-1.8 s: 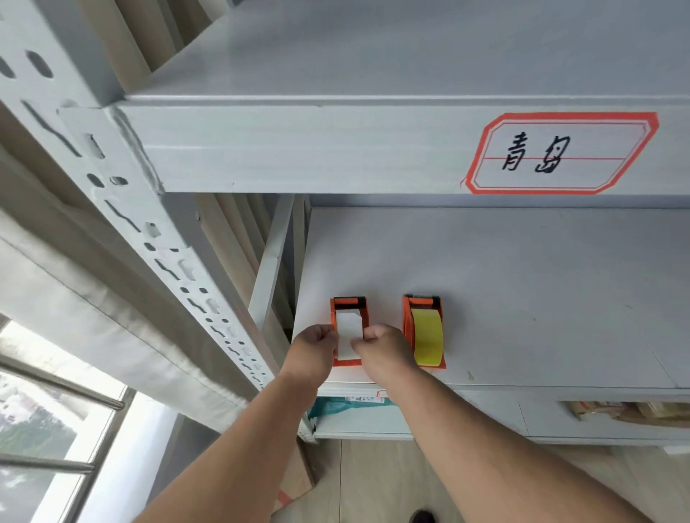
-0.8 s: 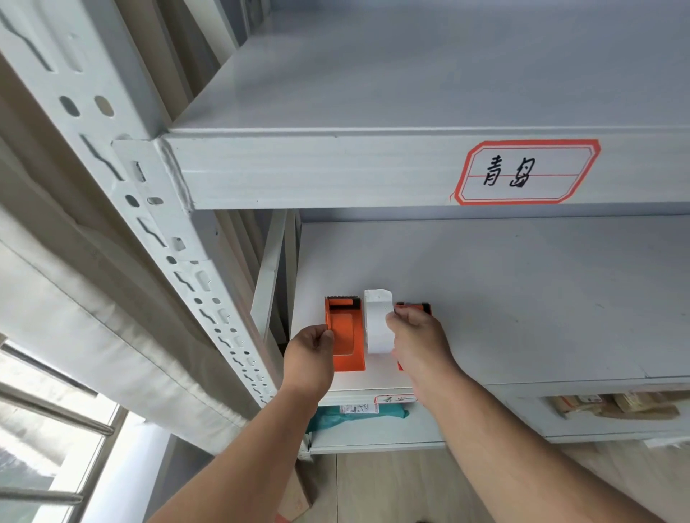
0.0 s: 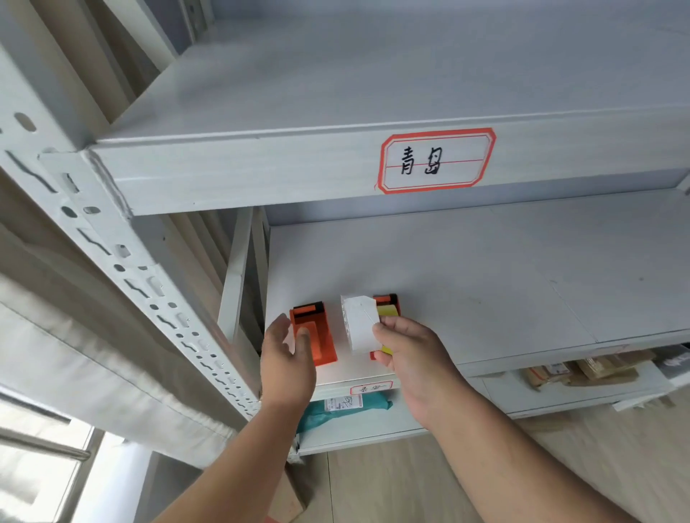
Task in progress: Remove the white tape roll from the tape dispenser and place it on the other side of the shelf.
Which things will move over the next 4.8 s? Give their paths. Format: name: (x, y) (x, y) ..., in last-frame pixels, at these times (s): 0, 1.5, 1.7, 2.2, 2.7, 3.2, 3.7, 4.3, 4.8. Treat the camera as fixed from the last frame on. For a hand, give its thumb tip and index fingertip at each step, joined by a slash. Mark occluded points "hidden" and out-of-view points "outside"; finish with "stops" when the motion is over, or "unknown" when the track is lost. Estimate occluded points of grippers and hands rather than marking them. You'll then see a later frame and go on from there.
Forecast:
white tape roll: (360, 322) outside outside outside outside outside outside outside outside
left hand: (302, 326)/(286, 314) outside outside outside outside outside outside outside outside
right hand: (374, 330)/(367, 329) outside outside outside outside outside outside outside outside

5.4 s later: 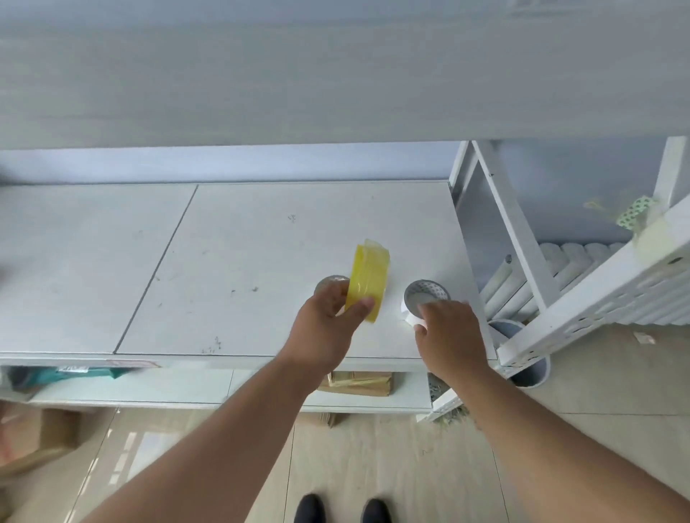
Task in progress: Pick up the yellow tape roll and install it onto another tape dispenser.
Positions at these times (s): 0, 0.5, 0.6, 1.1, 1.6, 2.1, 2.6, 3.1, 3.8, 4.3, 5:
white tape roll: (425, 302) (406, 329) (406, 329) (406, 329) hidden hidden hidden hidden hidden hidden hidden
yellow tape roll: (368, 281) (228, 340) (150, 372) outside outside outside outside outside outside outside outside
left hand: (370, 296)/(371, 293) (226, 369)/(229, 360) (141, 397)/(140, 382) outside outside outside outside outside outside outside outside
right hand: (424, 326)/(425, 328) (212, 342)/(213, 358) (130, 373)/(130, 395) outside outside outside outside outside outside outside outside

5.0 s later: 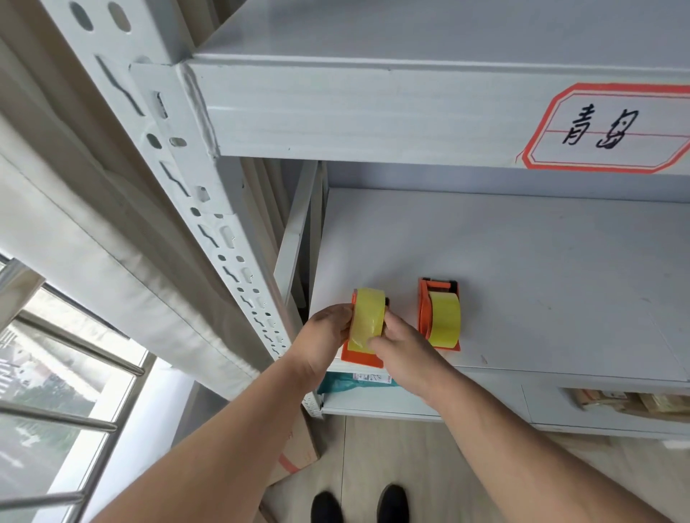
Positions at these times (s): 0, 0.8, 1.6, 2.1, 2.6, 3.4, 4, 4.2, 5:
orange tape dispenser: (364, 329) (370, 326) (374, 328) (376, 328) (384, 333) (393, 331) (362, 301) stops
yellow tape roll: (368, 320) (370, 327) (370, 338) (371, 329) (383, 338) (401, 336) (360, 328) stops
left hand: (348, 315)/(369, 317) (370, 338)/(368, 341) (368, 321)/(375, 330) (371, 302)/(375, 309) (385, 309)/(379, 316) (398, 310)/(401, 323) (360, 307)/(355, 333) (352, 298)/(363, 331) (366, 320)/(360, 316)
right hand: (365, 340)/(357, 307) (380, 294)/(381, 307) (411, 239)/(405, 253) (409, 235)/(405, 243) (412, 241)/(408, 250) (405, 245)/(400, 253) (426, 240)/(420, 252) (432, 236)/(426, 247) (409, 292)/(412, 292)

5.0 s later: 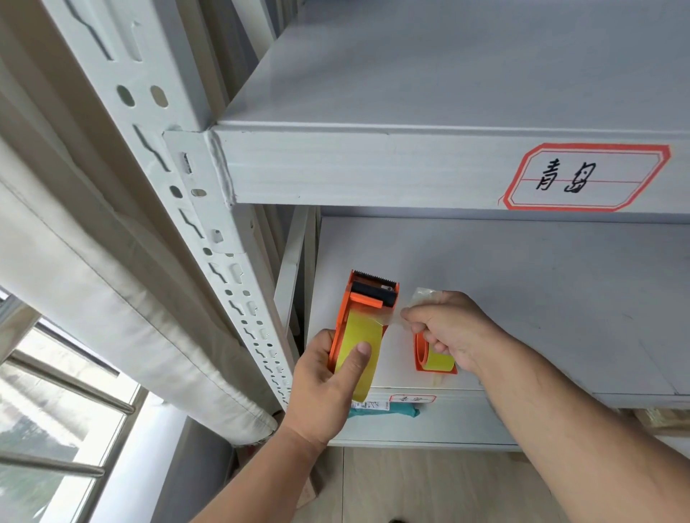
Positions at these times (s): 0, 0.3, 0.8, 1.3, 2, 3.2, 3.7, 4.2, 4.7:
orange tape dispenser: (363, 325) (362, 326) (357, 328) (362, 334) (388, 353) (397, 356) (394, 360) (387, 364) (379, 349)
yellow tape roll: (359, 354) (361, 357) (358, 359) (361, 367) (373, 376) (384, 390) (379, 379) (379, 374) (357, 361)
left hand: (367, 348)/(360, 343) (371, 349)/(361, 348) (366, 353)/(351, 353) (362, 357)/(351, 363) (371, 359)/(374, 379) (405, 399)/(391, 387) (389, 380)/(384, 377) (390, 381)/(384, 371) (361, 356)/(369, 353)
right hand: (405, 317)/(409, 317) (407, 290)/(410, 290) (416, 280)/(411, 286) (401, 268)/(399, 270) (408, 272)/(408, 271) (416, 236)/(415, 244) (404, 252)/(409, 264) (404, 250)/(409, 262) (410, 282)/(402, 275)

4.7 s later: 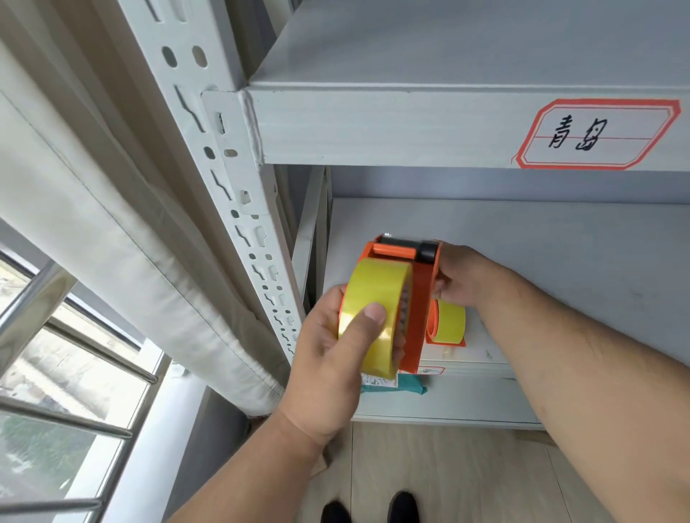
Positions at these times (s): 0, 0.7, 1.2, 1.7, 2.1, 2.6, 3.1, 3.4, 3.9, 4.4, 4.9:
orange tape dispenser: (395, 304) (391, 258) (386, 268) (393, 271) (409, 276) (388, 274) (383, 281) (381, 287) (376, 303) stops
yellow tape roll: (374, 315) (374, 266) (373, 273) (380, 273) (397, 276) (378, 273) (377, 281) (379, 290) (378, 307) stops
left hand: (379, 309)/(385, 310) (381, 252)/(387, 250) (376, 257)/(383, 266) (382, 264)/(387, 263) (400, 268)/(410, 268) (381, 256)/(385, 267) (381, 269)/(383, 274) (381, 281)/(381, 279) (381, 304)/(381, 300) stops
right hand: (422, 257)/(414, 250) (397, 282)/(386, 282) (388, 306)/(388, 299) (391, 314)/(388, 322) (415, 283)/(418, 309) (389, 326)/(386, 332) (388, 334)/(378, 324) (397, 311)/(376, 321) (392, 343)/(380, 340) (397, 333)/(387, 334) (395, 340)/(385, 340)

